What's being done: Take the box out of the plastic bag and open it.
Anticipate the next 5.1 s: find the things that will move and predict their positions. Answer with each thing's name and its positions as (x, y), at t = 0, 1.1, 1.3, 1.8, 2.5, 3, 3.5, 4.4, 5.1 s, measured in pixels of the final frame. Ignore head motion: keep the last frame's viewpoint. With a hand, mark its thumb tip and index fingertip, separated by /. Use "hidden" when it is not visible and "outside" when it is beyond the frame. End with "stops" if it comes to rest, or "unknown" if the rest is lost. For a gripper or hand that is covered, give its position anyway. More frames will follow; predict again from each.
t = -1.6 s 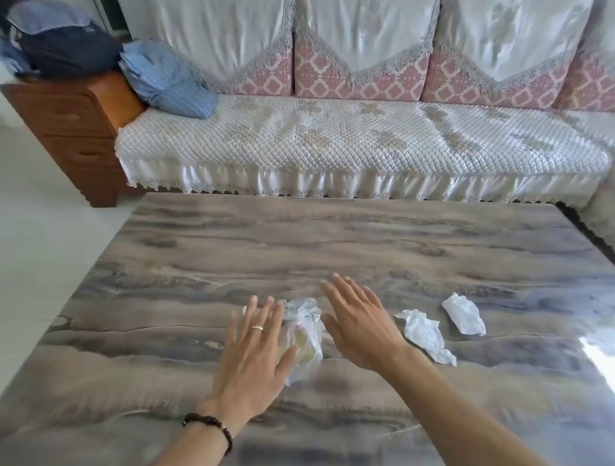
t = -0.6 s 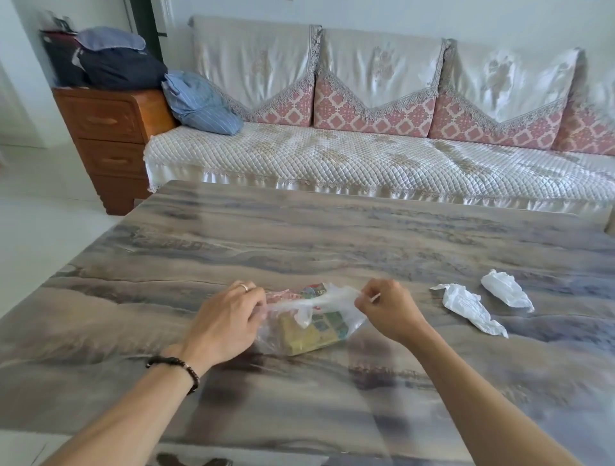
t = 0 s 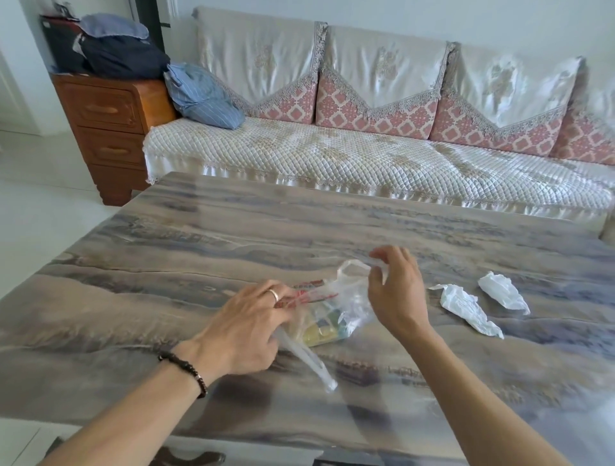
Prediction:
clear plastic bag with red print: (329, 309) (318, 309) (323, 310) (326, 318) (223, 248) (199, 239) stops
yellow and black printed box lid: (322, 324) (322, 324) (302, 309) (307, 306) (315, 247) (285, 303) (267, 306) (267, 291) (294, 274)
white cardboard box tray: hidden hidden hidden (291, 322) (310, 254) (281, 316) (262, 319) (256, 320) (254, 306)
bunch of colored cone chess pieces: hidden hidden hidden hidden hidden hidden hidden (256, 319) (247, 308)
left hand: (272, 335)/(294, 327) (306, 350)/(294, 272) (305, 348)/(289, 268) (303, 336)/(273, 265) (272, 285)/(264, 270) (240, 312)/(253, 279) (263, 328)/(242, 277) (265, 335)/(244, 284) (257, 333)/(231, 263)
right hand: (378, 269)/(371, 255) (325, 278)/(321, 270) (297, 302)/(296, 289) (295, 302)/(302, 295) (324, 235)/(325, 239) (286, 281)/(303, 281) (262, 339)/(267, 277) (263, 301)/(278, 284) (317, 269)/(322, 290)

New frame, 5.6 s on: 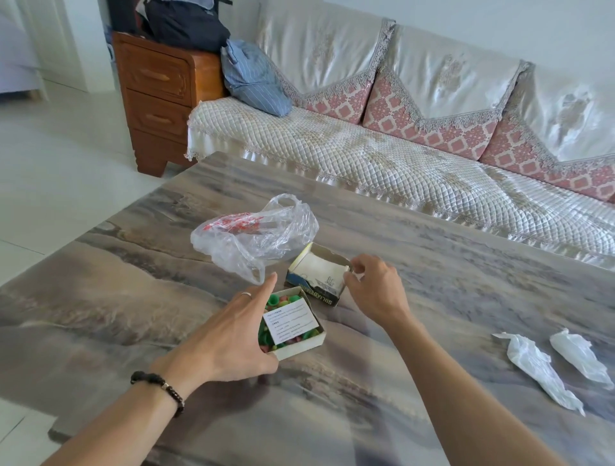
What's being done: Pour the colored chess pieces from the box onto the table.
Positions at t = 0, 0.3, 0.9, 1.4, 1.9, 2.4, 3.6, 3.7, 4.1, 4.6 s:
yellow and black printed box lid: (318, 274) (315, 274) (328, 263) stops
white cardboard box tray: (291, 325) (294, 325) (327, 335) (330, 353) (301, 346) (297, 351) (245, 315) stops
folded paper game board: (319, 271) (316, 271) (355, 240) (400, 303) stops
small white printed paper slip: (290, 321) (293, 320) (328, 332) (337, 342) (374, 325) hidden (379, 325) stops
bunch of colored cone chess pieces: (283, 322) (287, 322) (314, 333) (308, 338) (298, 338) (287, 336) (308, 320) (309, 321) (306, 316) (297, 315)
left hand: (279, 357)/(278, 263) (282, 356)/(284, 264) (316, 361)/(320, 279) (321, 379)/(323, 297) (284, 375)/(298, 298) (291, 371)/(294, 303) (323, 314)/(308, 292) (323, 312)/(310, 295) (322, 288)/(302, 297) (361, 357)/(347, 354)
right hand: (349, 270)/(350, 265) (322, 284)/(338, 273) (371, 233)/(371, 233) (330, 345)/(329, 312) (371, 326)/(381, 303) (290, 344)/(280, 312) (346, 354)/(349, 341) (345, 354)/(350, 337) (345, 345)/(350, 331) (388, 342)/(373, 333)

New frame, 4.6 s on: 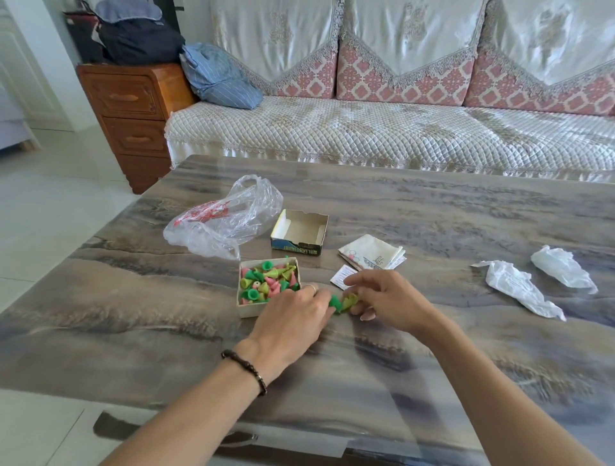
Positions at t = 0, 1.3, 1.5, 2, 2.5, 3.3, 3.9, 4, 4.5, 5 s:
bunch of colored cone chess pieces: (269, 282) (225, 285) (229, 284) (233, 285) (315, 318) stops
left hand: (333, 307)/(320, 306) (213, 284)/(216, 270) (219, 283)/(217, 270) (233, 267)/(220, 277) (300, 281)/(288, 300) (194, 270)/(195, 259) (202, 278)/(203, 271) (200, 277)/(204, 271) (233, 276)/(229, 267) (245, 267)/(223, 277)
right hand: (359, 290)/(344, 285) (226, 282)/(223, 273) (231, 272)/(232, 274) (265, 256)/(266, 263) (312, 285)/(320, 292) (268, 265)/(264, 258) (222, 284)/(224, 271) (220, 276)/(228, 271) (251, 236)/(253, 253) (292, 245)/(293, 263)

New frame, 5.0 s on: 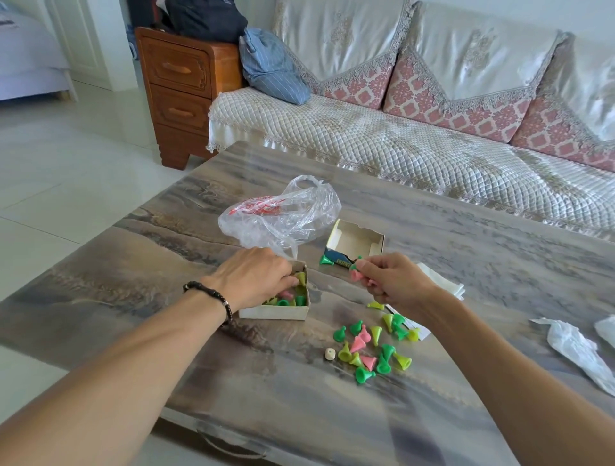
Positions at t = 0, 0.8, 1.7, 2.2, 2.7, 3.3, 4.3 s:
white cardboard box tray: (278, 294) (278, 294) (267, 294) (260, 292) (276, 290) (277, 287) (264, 283)
left hand: (301, 275)/(276, 281) (374, 281)/(355, 298) (274, 306)/(263, 264) (277, 307)/(274, 259) (293, 298)/(268, 271) (286, 277)/(275, 283) (361, 289)/(349, 301)
right hand: (354, 262)/(354, 282) (379, 300)/(380, 314) (264, 293)/(249, 263) (263, 281)/(271, 294) (282, 246)/(289, 273) (323, 238)/(321, 261) (367, 275)/(373, 301)

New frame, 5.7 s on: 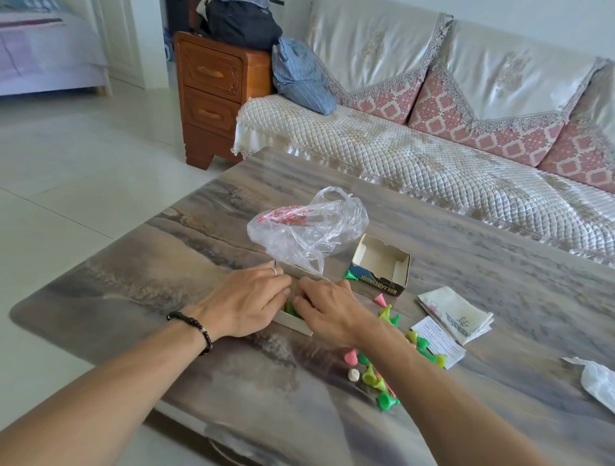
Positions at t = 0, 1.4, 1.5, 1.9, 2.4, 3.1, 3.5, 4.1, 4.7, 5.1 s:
bunch of colored cone chess pieces: (381, 365) (381, 365) (381, 365) (381, 365) (405, 363) (382, 360) stops
left hand: (287, 286)/(274, 299) (290, 256)/(283, 273) (296, 254)/(289, 269) (293, 241)/(285, 262) (363, 291)/(361, 307) (280, 276)/(286, 276) (287, 273)/(265, 294) (291, 307)/(281, 306) (300, 316)/(294, 308) (304, 318)/(287, 307)
right hand: (297, 293)/(309, 307) (307, 257)/(315, 303) (313, 250)/(319, 296) (368, 263)/(382, 294) (395, 288)/(393, 316) (296, 282)/(286, 278) (290, 276)/(308, 299) (288, 281)/(309, 304) (350, 252)/(371, 284) (347, 277)/(344, 289)

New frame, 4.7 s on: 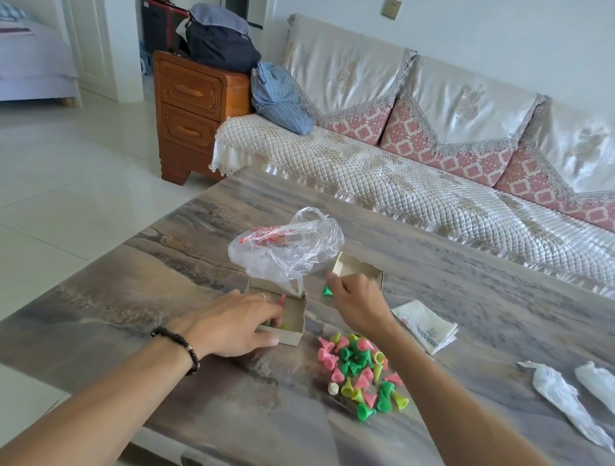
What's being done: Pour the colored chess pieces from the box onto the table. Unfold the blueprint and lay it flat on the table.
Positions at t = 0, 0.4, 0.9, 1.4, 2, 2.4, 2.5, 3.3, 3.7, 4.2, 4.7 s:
white cardboard box tray: (277, 311) (276, 312) (269, 313) (270, 318) (252, 309) stops
folded paper game board: (426, 326) (426, 326) (426, 326) (426, 326) (426, 326) (426, 326) (426, 326) (426, 326) (426, 326) (477, 325) (533, 329)
bunch of colored cone chess pieces: (360, 372) (360, 372) (360, 372) (360, 372) (360, 372) (360, 372) (360, 372) (394, 379) (381, 364) stops
left hand: (283, 333)/(277, 325) (286, 334)/(270, 325) (278, 336)/(261, 329) (281, 336)/(249, 323) (269, 280)/(238, 311) (332, 302)/(294, 321) (369, 336)/(329, 345) (390, 355)/(368, 358) (440, 355)/(431, 332) (476, 305)/(483, 305) (538, 307)/(499, 290)
right hand: (330, 270)/(350, 300) (327, 294)/(324, 305) (278, 304)/(279, 307) (278, 321)/(283, 332) (276, 272)/(281, 304) (361, 267)/(364, 300) (380, 296)/(386, 327) (437, 355)/(428, 357) (458, 349)/(445, 315) (507, 310)/(513, 300) (542, 342)/(575, 380)

